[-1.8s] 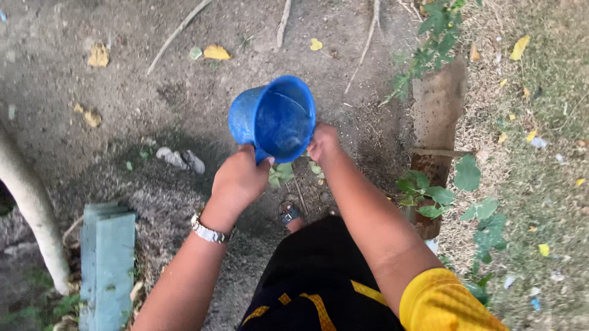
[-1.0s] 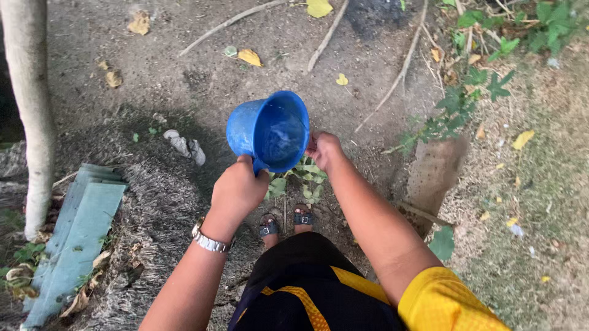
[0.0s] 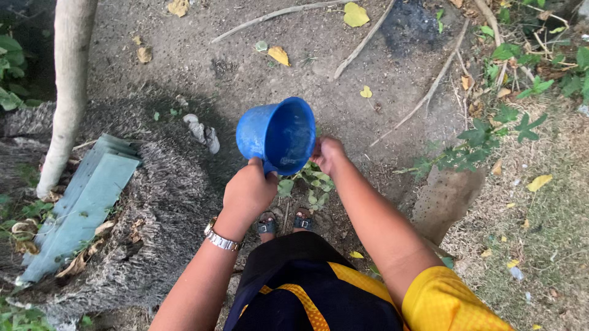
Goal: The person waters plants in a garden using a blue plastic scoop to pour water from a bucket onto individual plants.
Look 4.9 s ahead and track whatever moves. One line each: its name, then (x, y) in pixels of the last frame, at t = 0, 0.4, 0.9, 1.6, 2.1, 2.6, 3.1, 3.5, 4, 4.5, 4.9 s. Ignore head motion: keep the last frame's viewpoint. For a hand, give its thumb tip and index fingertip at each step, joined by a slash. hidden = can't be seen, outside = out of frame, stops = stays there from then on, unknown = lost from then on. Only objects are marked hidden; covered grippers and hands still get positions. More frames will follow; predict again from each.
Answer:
blue plastic scoop: (276, 136) (264, 139) (265, 142) (276, 129) (291, 137) (265, 159) (289, 149) (264, 160) (277, 148) (263, 163) (280, 162)
left hand: (274, 174)/(258, 173) (261, 174)/(247, 174) (265, 181)/(251, 178) (276, 167)/(261, 167) (288, 172)/(274, 172) (265, 191)/(252, 192) (282, 187)/(276, 191) (264, 196)/(256, 201) (279, 185)/(265, 187) (266, 197)/(260, 204) (283, 200)/(269, 197)
right hand: (319, 139)/(312, 140) (318, 141)/(311, 145) (317, 140)/(312, 144) (332, 131)/(327, 134) (327, 139)/(321, 139) (330, 147)/(327, 149) (327, 143)/(317, 143) (327, 144)/(325, 145) (324, 143)/(315, 144) (318, 149)/(315, 152) (323, 149)/(315, 152)

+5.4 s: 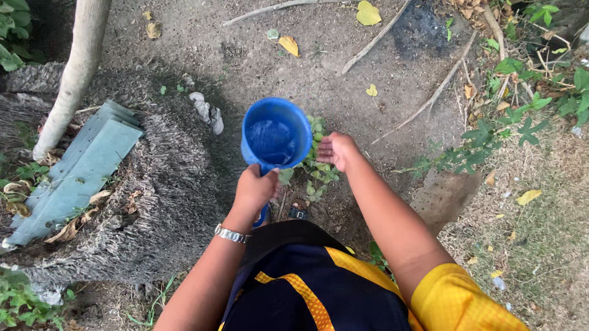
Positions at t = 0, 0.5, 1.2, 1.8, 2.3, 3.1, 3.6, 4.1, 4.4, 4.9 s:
blue plastic scoop: (276, 135) (286, 137) (268, 120) (304, 123) (285, 133) (303, 133) (286, 132) (306, 117) (278, 118) (308, 115)
left hand: (278, 169)/(274, 177) (285, 175)/(271, 173) (269, 159)/(264, 166) (296, 166)/(284, 160) (281, 169)/(274, 177) (296, 176)/(281, 172) (282, 175)/(268, 172) (297, 160)/(283, 158) (276, 158)/(269, 164) (299, 162)/(285, 156)
right hand: (329, 136)/(322, 142) (333, 137)/(325, 140) (339, 120)/(334, 122) (339, 129)/(328, 133) (343, 137)/(338, 140) (338, 140)/(330, 138) (344, 138)/(338, 140) (343, 134)/(338, 134) (339, 132)/(332, 137) (336, 131)/(330, 132)

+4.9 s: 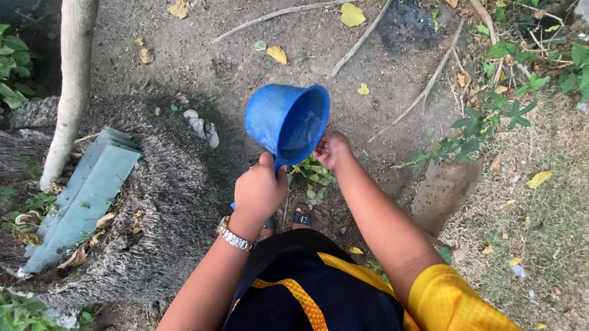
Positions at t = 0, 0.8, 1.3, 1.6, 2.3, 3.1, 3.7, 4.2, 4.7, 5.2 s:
blue plastic scoop: (287, 122) (292, 126) (289, 122) (280, 120) (275, 124) (280, 114) (281, 114) (279, 116) (277, 137) (249, 156)
left hand: (284, 169)/(270, 165) (286, 169)/(274, 165) (285, 163)/(273, 164) (279, 163)/(265, 160) (272, 168)/(259, 166) (275, 161)/(262, 159) (274, 165)/(262, 161) (276, 162)/(261, 161) (267, 174)/(256, 173) (236, 198)/(226, 194)
right hand: (325, 134)/(319, 136) (328, 134)/(321, 136) (331, 135)/(326, 136) (331, 137)/(326, 139) (324, 133)/(316, 134) (319, 130)/(314, 134) (326, 127)/(319, 135) (322, 132)/(317, 133) (348, 144)/(344, 146) (289, 164)/(284, 165)

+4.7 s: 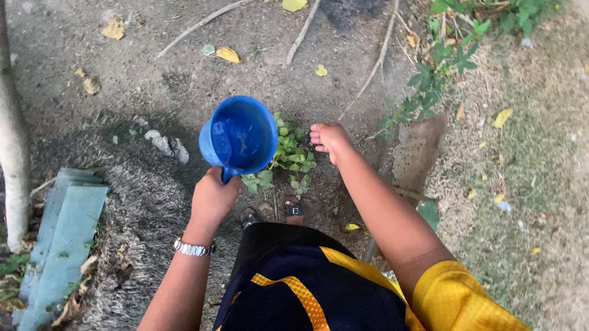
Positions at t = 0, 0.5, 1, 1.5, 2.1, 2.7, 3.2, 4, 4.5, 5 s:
blue plastic scoop: (239, 135) (216, 160) (198, 166) (200, 168) (185, 166) (248, 158) (258, 152) (240, 137) (271, 134) (375, 118)
left hand: (238, 174)/(228, 176) (214, 205)/(203, 204) (194, 206)/(185, 203) (195, 216)/(183, 215) (183, 207)/(172, 204) (229, 205)/(225, 196) (242, 193)/(234, 183) (225, 183)/(215, 174) (259, 176)/(257, 171) (362, 159)/(362, 148)
right hand: (315, 126)/(312, 129) (264, 160)/(259, 162) (259, 162)/(256, 165) (262, 165)/(255, 169) (253, 160)/(247, 164) (301, 163)/(290, 163) (314, 175)/(310, 179) (291, 156)/(281, 157) (316, 154)/(304, 156) (396, 160)/(384, 159)

